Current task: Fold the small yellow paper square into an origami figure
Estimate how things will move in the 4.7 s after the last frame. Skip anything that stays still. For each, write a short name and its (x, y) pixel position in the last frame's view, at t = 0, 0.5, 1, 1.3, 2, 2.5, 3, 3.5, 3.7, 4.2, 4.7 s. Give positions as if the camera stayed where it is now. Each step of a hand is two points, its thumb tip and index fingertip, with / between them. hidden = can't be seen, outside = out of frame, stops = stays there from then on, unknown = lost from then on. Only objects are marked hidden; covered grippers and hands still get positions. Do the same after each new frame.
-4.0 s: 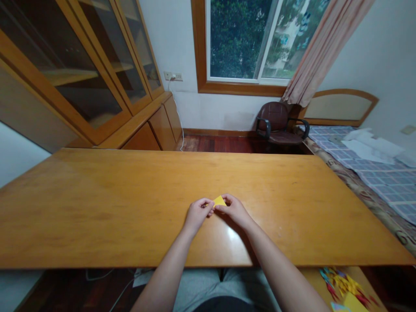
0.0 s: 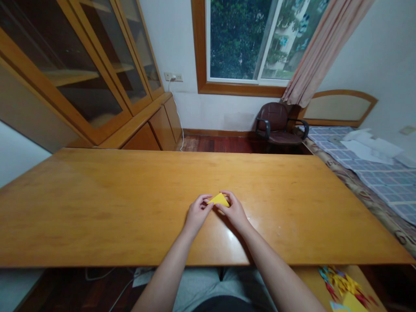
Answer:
left hand: (212, 204)/(211, 198) (213, 205)/(212, 198) (212, 205)/(211, 198) (209, 202)/(206, 196) (210, 202)/(206, 194) (213, 205)/(211, 196) (210, 203)/(207, 194) (210, 202)/(206, 194) (212, 204)/(209, 194) (214, 206)/(211, 195) (206, 199)/(200, 190)
right hand: (217, 205)/(220, 194) (217, 206)/(219, 194) (217, 206)/(220, 195) (221, 202)/(226, 193) (222, 202)/(226, 194) (218, 206)/(220, 195) (224, 201)/(229, 194) (221, 202)/(221, 198) (222, 203)/(222, 200) (222, 205)/(223, 198) (228, 200)/(231, 194)

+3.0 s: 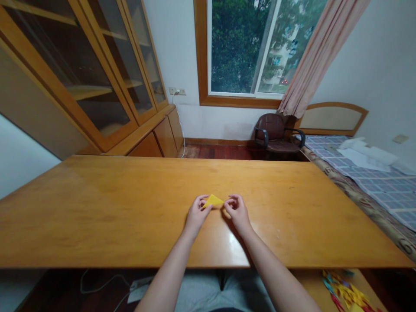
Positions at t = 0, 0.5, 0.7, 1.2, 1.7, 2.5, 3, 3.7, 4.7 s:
right hand: (225, 204)/(229, 198) (222, 205)/(222, 201) (222, 205)/(222, 203) (222, 207)/(223, 201) (228, 203)/(232, 197) (220, 210)/(223, 199) (222, 208)/(226, 199) (222, 206)/(224, 197) (226, 203)/(231, 199)

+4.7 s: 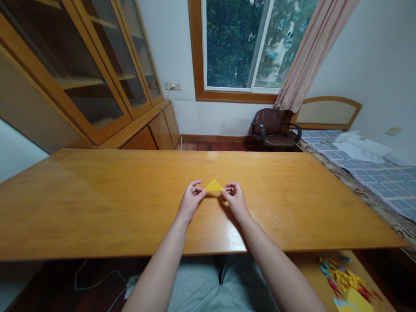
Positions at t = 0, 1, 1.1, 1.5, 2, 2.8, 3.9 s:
left hand: (206, 191)/(201, 183) (208, 190)/(207, 190) (209, 191)/(208, 193) (211, 194)/(210, 197) (212, 196)/(211, 200) (212, 196)/(211, 200) (208, 192)/(208, 196)
right hand: (222, 191)/(228, 187) (222, 191)/(226, 186) (221, 191)/(224, 187) (218, 194)/(220, 188) (216, 196)/(218, 189) (216, 195)/(219, 188) (222, 190)/(225, 184)

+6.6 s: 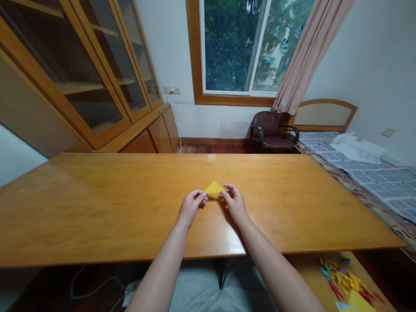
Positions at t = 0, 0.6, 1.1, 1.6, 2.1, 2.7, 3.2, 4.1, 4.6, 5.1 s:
small folded yellow paper: (214, 188) (215, 188) (214, 190) (213, 189) (210, 169) (214, 169) stops
left hand: (206, 194)/(206, 197) (207, 194)/(207, 197) (210, 194)/(210, 198) (211, 194)/(210, 198) (209, 171)/(209, 172) (209, 170)/(209, 175) stops
right hand: (223, 192)/(224, 187) (223, 191)/(224, 187) (222, 193)/(223, 188) (221, 191)/(222, 187) (217, 171)/(217, 167) (219, 171)/(219, 170) stops

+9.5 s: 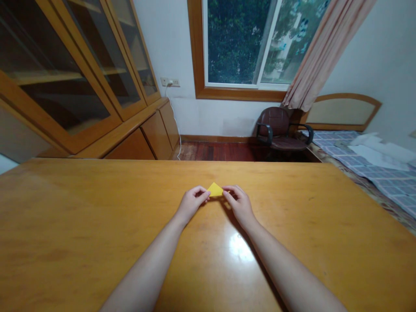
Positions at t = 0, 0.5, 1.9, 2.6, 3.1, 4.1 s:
left hand: (211, 193)/(208, 198) (211, 193)/(208, 198) (210, 192)/(209, 199) (212, 196)/(212, 199) (210, 192)/(210, 194) (209, 194)/(207, 184)
right hand: (225, 193)/(222, 191) (225, 193)/(222, 191) (219, 199)/(220, 199) stops

